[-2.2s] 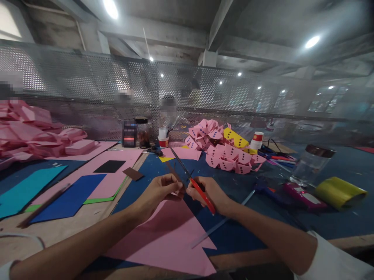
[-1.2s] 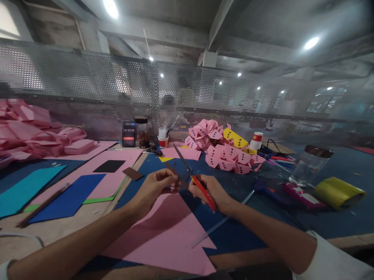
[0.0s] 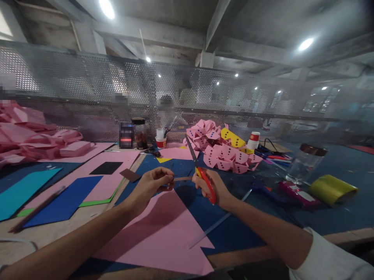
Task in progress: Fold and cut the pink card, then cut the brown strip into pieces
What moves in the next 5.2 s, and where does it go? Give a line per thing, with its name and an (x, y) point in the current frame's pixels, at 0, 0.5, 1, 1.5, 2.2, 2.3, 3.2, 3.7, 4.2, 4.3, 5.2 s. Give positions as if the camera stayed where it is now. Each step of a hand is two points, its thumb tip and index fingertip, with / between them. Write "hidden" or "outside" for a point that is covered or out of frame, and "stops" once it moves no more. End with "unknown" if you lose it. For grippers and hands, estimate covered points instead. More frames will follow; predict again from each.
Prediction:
red and yellow scissors: (199, 170) (195, 176) (192, 180) (193, 178) (197, 173) (197, 174) (196, 175) (191, 182) (190, 189) stops
brown paper strip: (182, 179) (181, 186) (173, 175) (172, 171) (176, 193) (177, 194) (182, 193) (176, 180) (175, 177) stops
left hand: (175, 176)/(173, 177) (183, 188)/(183, 192) (173, 175)/(175, 174) (172, 171)/(174, 175) (184, 189)/(181, 193) (185, 192)/(182, 195) (184, 193)/(181, 197) (171, 173)/(170, 174) stops
right hand: (193, 177)/(195, 182) (193, 184)/(195, 188) (193, 187)/(196, 188) (190, 185)/(197, 188) (190, 181)/(193, 185) (190, 183)/(192, 187) (188, 185)/(189, 185) (185, 191)/(195, 192) (182, 195)/(194, 197) (183, 195)/(195, 197) (182, 195)/(195, 193)

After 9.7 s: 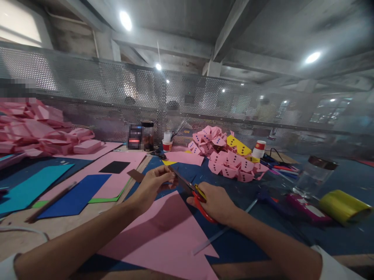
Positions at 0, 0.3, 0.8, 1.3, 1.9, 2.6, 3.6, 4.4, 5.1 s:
red and yellow scissors: (195, 192) (195, 194) (195, 194) (195, 194) (195, 193) (195, 194) (196, 194) (202, 180) (206, 178)
brown paper strip: (182, 181) (182, 181) (182, 182) (182, 182) (182, 181) (182, 182) (181, 183) (181, 197) (188, 197)
left hand: (177, 174)/(174, 177) (178, 175)/(174, 178) (178, 176)/(174, 179) (177, 176)/(174, 179) (178, 175)/(174, 178) (178, 175)/(175, 179) (177, 175)/(174, 178) (187, 188)/(185, 190) (191, 199)/(190, 198)
right hand: (189, 199)/(201, 197) (189, 199)/(200, 197) (189, 200)/(200, 199) (189, 199)/(200, 198) (189, 200)/(200, 196) (189, 199)/(200, 198) (189, 197)/(200, 202) (194, 188)/(199, 195) (197, 185)/(200, 187)

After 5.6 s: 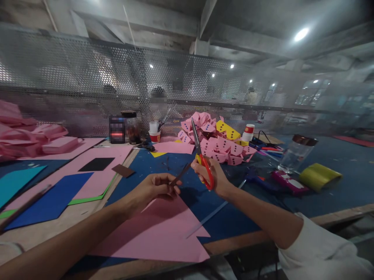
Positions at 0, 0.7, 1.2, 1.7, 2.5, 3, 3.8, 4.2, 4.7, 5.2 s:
red and yellow scissors: (200, 157) (196, 160) (195, 162) (194, 164) (190, 169) (186, 181) (186, 177) (184, 177) (184, 181) (184, 181)
brown paper strip: (179, 175) (176, 168) (178, 171) (177, 172) (170, 174) (167, 171) (171, 175) (170, 173) (166, 169) (167, 169)
left hand: (177, 188)/(181, 184) (167, 169)/(167, 172) (169, 171)/(169, 171) (170, 173)/(172, 167) (168, 169)/(165, 173) (166, 166)/(163, 170) (172, 173)/(168, 179) (168, 169)/(166, 174) (164, 164)/(161, 169) (165, 166)/(163, 170)
right hand: (192, 163)/(194, 167) (190, 166)/(192, 170) (187, 169)/(191, 174) (186, 170)/(190, 178) (182, 177)/(190, 180) (178, 186)/(191, 187) (181, 186)/(185, 189) (178, 187)/(188, 186) stops

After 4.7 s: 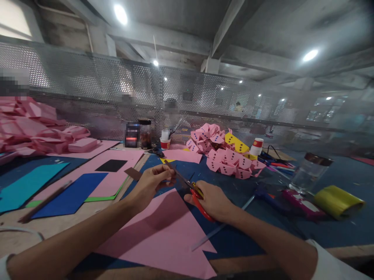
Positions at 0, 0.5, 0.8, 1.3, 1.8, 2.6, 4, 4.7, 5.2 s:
red and yellow scissors: (192, 190) (192, 190) (193, 190) (193, 190) (194, 190) (193, 189) (197, 182) (195, 183) (198, 179)
brown paper strip: (177, 176) (178, 176) (178, 176) (178, 176) (178, 176) (180, 180) (181, 185) (182, 185) (180, 181)
left hand: (176, 171)/(173, 175) (177, 173)/(174, 177) (178, 173)/(175, 178) (178, 174)/(174, 178) (178, 173)/(174, 179) (179, 176)/(176, 182) (178, 177)/(174, 184) (180, 178)/(180, 182) (178, 175)/(175, 180)
right hand: (186, 197)/(198, 196) (187, 196)/(199, 195) (187, 196)/(199, 194) (187, 196)/(198, 195) (188, 195)/(200, 196) (188, 196)/(198, 193) (190, 186)/(195, 196) (188, 193)/(193, 199) (191, 188)/(195, 197)

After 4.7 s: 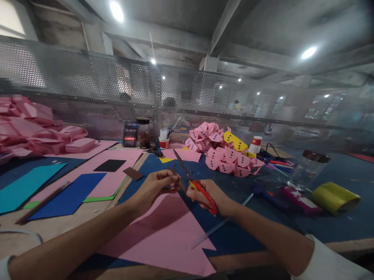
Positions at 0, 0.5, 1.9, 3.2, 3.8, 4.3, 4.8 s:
red and yellow scissors: (193, 182) (197, 178) (199, 173) (200, 173) (195, 183) (191, 187) (191, 188)
brown paper strip: (181, 184) (179, 180) (178, 175) (182, 193) (175, 176) (173, 171) (174, 172)
left hand: (179, 177)/(179, 180) (177, 174)/(173, 179) (177, 177)/(180, 175) (185, 188)/(184, 189) (177, 174)/(174, 174) (174, 172)/(170, 173) (174, 173)/(170, 175)
right hand: (187, 192)/(192, 197) (190, 186)/(194, 196) (193, 181)/(195, 185) (192, 181)/(194, 186) (188, 189)/(198, 191) (186, 195)/(197, 193) (186, 195)/(197, 191)

